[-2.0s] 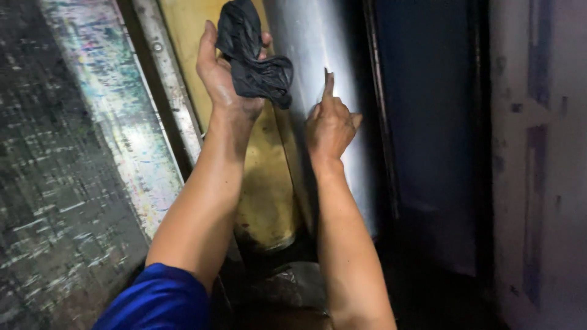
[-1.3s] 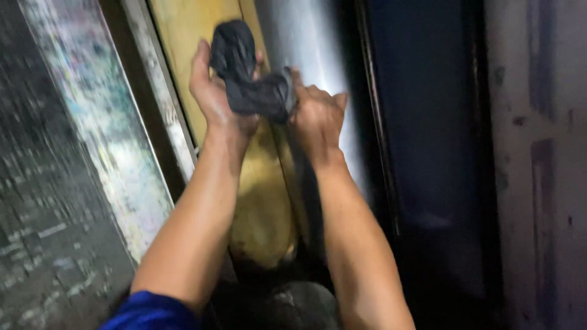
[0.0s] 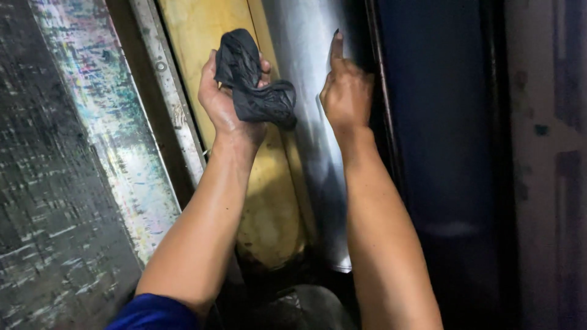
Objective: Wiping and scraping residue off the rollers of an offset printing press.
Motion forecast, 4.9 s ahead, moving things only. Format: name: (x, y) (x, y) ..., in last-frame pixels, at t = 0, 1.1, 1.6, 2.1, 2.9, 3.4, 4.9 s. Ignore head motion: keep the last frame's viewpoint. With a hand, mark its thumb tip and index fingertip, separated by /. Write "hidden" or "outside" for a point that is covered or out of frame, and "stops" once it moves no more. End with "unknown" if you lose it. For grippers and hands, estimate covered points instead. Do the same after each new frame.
black cloth rag: (250, 84) (250, 89) (254, 90) (254, 85) (254, 85) (257, 85) (261, 90)
small metal scraper blade: (337, 36) (301, 51) (305, 64) (319, 69) (340, 70) (340, 71) (340, 127)
left hand: (211, 54)/(243, 50) (211, 54)/(244, 47) (218, 54)/(254, 55) (214, 60)/(246, 54) (218, 59)/(251, 57) (217, 58)/(249, 53) (224, 55)/(257, 53)
right hand: (334, 72)/(341, 32) (300, 85)/(305, 46) (324, 85)/(318, 58) (323, 97)/(329, 62) (337, 101)/(341, 66) (335, 108)/(341, 73) (345, 147)/(348, 118)

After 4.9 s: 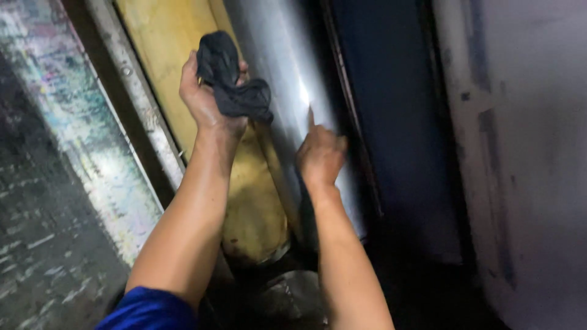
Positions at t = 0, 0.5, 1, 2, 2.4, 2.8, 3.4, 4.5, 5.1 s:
black cloth rag: (230, 81) (232, 78) (231, 77) (233, 76) (233, 80) (229, 78) (235, 78) (271, 69) (237, 32)
small metal scraper blade: (310, 112) (308, 111) (305, 117) (338, 147) (302, 169) (290, 167) (309, 158) (345, 193) (345, 190)
left hand: (189, 48)/(222, 44) (192, 48)/(224, 46) (189, 47)/(217, 43) (188, 50)/(219, 44) (191, 47)/(224, 44) (185, 53)/(215, 49) (192, 50)/(219, 44) (313, 109)/(319, 89) (304, 32)/(303, 25)
right hand: (316, 131)/(316, 103) (315, 135)/(316, 105) (311, 141)/(312, 112) (320, 173)/(333, 150) (302, 194)/(307, 163) (297, 196)/(303, 164) (301, 182)/(308, 153) (334, 204)/(349, 190) (336, 204)/(351, 191)

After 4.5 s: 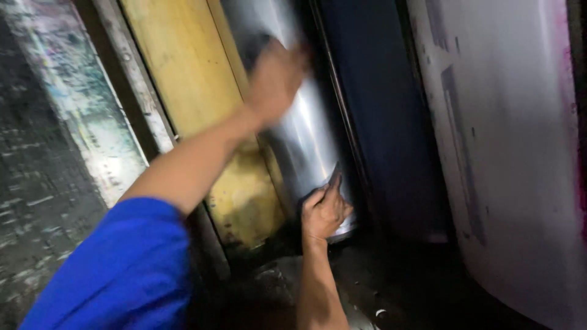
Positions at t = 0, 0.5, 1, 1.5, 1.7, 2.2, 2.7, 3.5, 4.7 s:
black cloth rag: (260, 50) (230, 17) outside (257, 43) (232, 10) (254, 26) (244, 35) (228, 48) (333, 194)
small metal scraper blade: (335, 174) (335, 172) (336, 172) (336, 183) (335, 177) (335, 178) (335, 174) (338, 179) outside
left hand: (302, 88)/(308, 70) (293, 18)/(294, 12) outside (281, 69)/(297, 48) (275, 14)/outside (295, 56)/(302, 32) (293, 10)/(286, 10) (266, 23)/outside (347, 231)/(351, 216)
right hand: (325, 185)/(339, 170) (326, 186)/(341, 172) (328, 186)/(342, 172) (326, 196)/(343, 179) (326, 190)/(342, 177) (325, 193)/(340, 177) (325, 188)/(340, 174) (329, 190)/(343, 179) outside

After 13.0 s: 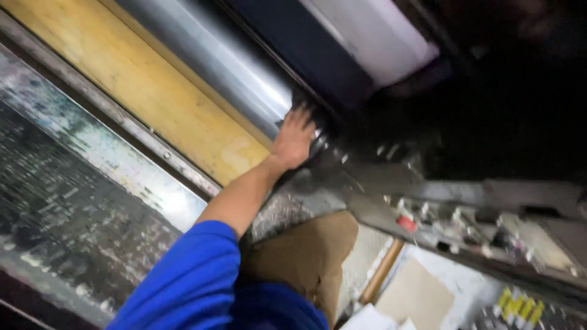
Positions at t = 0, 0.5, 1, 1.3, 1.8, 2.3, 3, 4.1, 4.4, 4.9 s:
black cloth rag: (299, 108) (302, 144) (269, 142) (158, 104) stops
small metal scraper blade: hidden hidden (399, 310) (314, 215) (299, 155) (298, 152) (298, 152) (294, 142) (304, 147) (314, 134)
left hand: (307, 138)/(310, 125) (294, 163)/(313, 149) (256, 159)/(268, 144) (157, 130)/(157, 110) (157, 123)/(155, 112) stops

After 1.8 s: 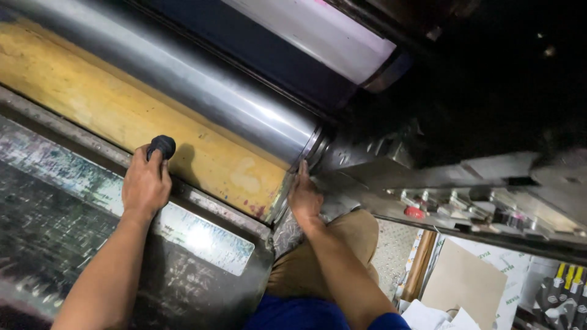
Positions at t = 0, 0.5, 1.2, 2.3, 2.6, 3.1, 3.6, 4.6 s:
small metal scraper blade: (303, 162) (302, 160) (302, 159) (295, 151) (307, 154) (313, 139) (314, 141) (299, 166)
right hand: (295, 180)/(306, 160) (294, 178)/(302, 159) (293, 179)/(305, 157) (282, 165)/(297, 146) (296, 173)/(310, 153) (291, 166)/(313, 142) (295, 166)/(315, 145) (289, 182)/(301, 162)

